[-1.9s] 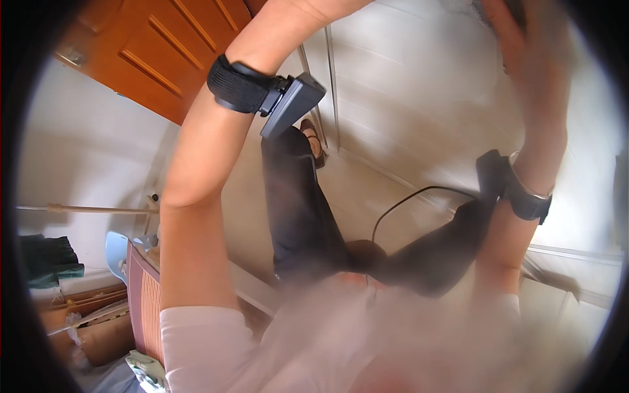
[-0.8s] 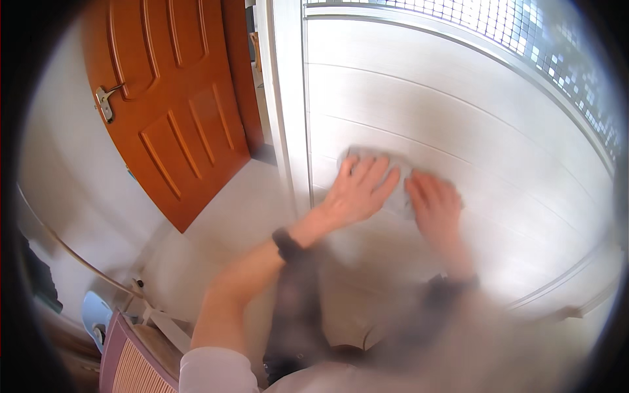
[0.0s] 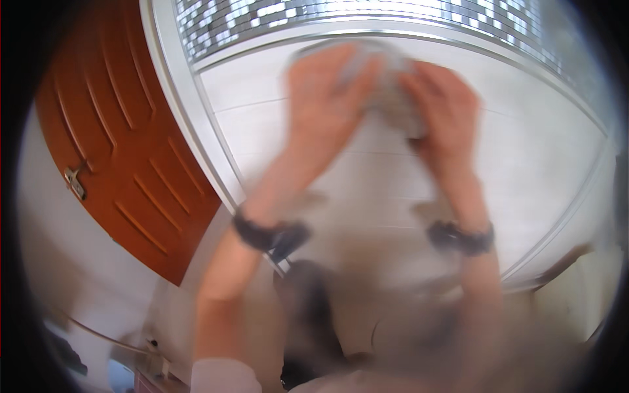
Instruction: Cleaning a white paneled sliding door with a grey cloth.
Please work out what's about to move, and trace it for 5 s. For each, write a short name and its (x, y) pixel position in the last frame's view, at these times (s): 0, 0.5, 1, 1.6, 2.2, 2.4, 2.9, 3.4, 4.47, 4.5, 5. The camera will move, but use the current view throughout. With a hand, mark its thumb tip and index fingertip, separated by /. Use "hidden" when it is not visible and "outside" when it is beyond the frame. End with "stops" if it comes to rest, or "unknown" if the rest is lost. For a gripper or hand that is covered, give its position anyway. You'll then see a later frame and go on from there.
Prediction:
grey cloth: (385, 81) (468, 109) (366, 201) (549, 100) (551, 150) (531, 186) (533, 184) (455, 263) (502, 253) (515, 249) (467, 260)
left hand: (355, 99)/(373, 65) (451, 105)/(460, 100) (350, 222)/(353, 202) (525, 108)/(547, 87) (535, 152)/(553, 143) (520, 190)/(537, 182) (525, 178)/(541, 170) (454, 266)/(465, 263) (503, 254)/(513, 252) (517, 247)/(527, 246) (464, 266)/(474, 262)
right hand: (419, 110)/(404, 79) (479, 128)/(487, 91) (391, 216)/(379, 205) (555, 119)/(559, 87) (553, 167)/(562, 145) (524, 196)/(541, 181) (530, 205)/(540, 181) (448, 274)/(460, 264) (484, 260)/(500, 255) (500, 254)/(517, 249) (452, 268)/(468, 261)

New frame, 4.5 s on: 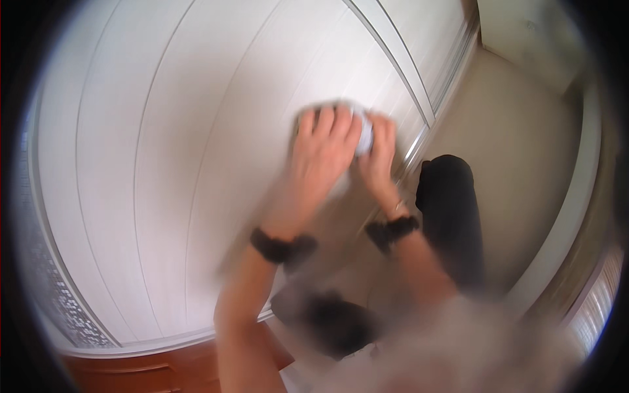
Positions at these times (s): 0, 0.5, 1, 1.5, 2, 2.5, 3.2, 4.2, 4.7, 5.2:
grey cloth: (359, 129) (338, 196) (410, 93) (371, 177) (350, 155) (390, 88) (331, 228) (354, 260) (373, 226) (391, 203)
left hand: (345, 139)/(356, 117) (332, 217)/(336, 202) (412, 103)/(416, 92) (377, 190)/(382, 179) (342, 177)/(348, 159) (384, 107)/(393, 90) (323, 244)/(325, 230) (341, 267)/(342, 261) (370, 250)/(367, 244) (390, 249)/(387, 237)
right hand: (362, 142)/(368, 115) (346, 205)/(345, 188) (406, 102)/(420, 90) (376, 186)/(385, 174) (356, 163)/(360, 144) (398, 106)/(404, 80) (338, 227)/(335, 213) (363, 262)/(361, 247) (381, 213)/(370, 214) (384, 184)/(390, 180)

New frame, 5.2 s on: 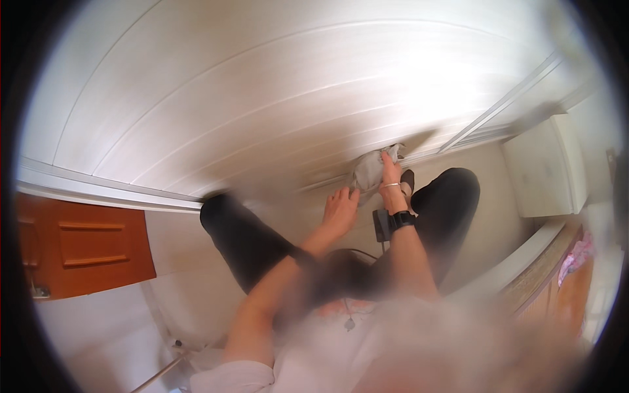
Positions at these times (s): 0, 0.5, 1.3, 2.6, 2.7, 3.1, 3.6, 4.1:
grey cloth: (372, 169) (366, 171) (417, 163) (275, 230) (301, 206) (349, 204) (310, 243) (299, 221)
left hand: (352, 207)/(356, 194) (339, 193)/(337, 180) (356, 216)/(355, 209) (267, 245)/(260, 241) (281, 219)/(275, 215) (285, 230)/(277, 226) (282, 238)/(278, 234) (277, 222)/(274, 219)
right hand: (384, 151)/(384, 152) (389, 147)/(388, 154) (424, 152)/(429, 155) (282, 224)/(284, 220) (307, 196)/(308, 189) (350, 198)/(348, 183) (307, 228)/(306, 217) (304, 216)/(299, 208)

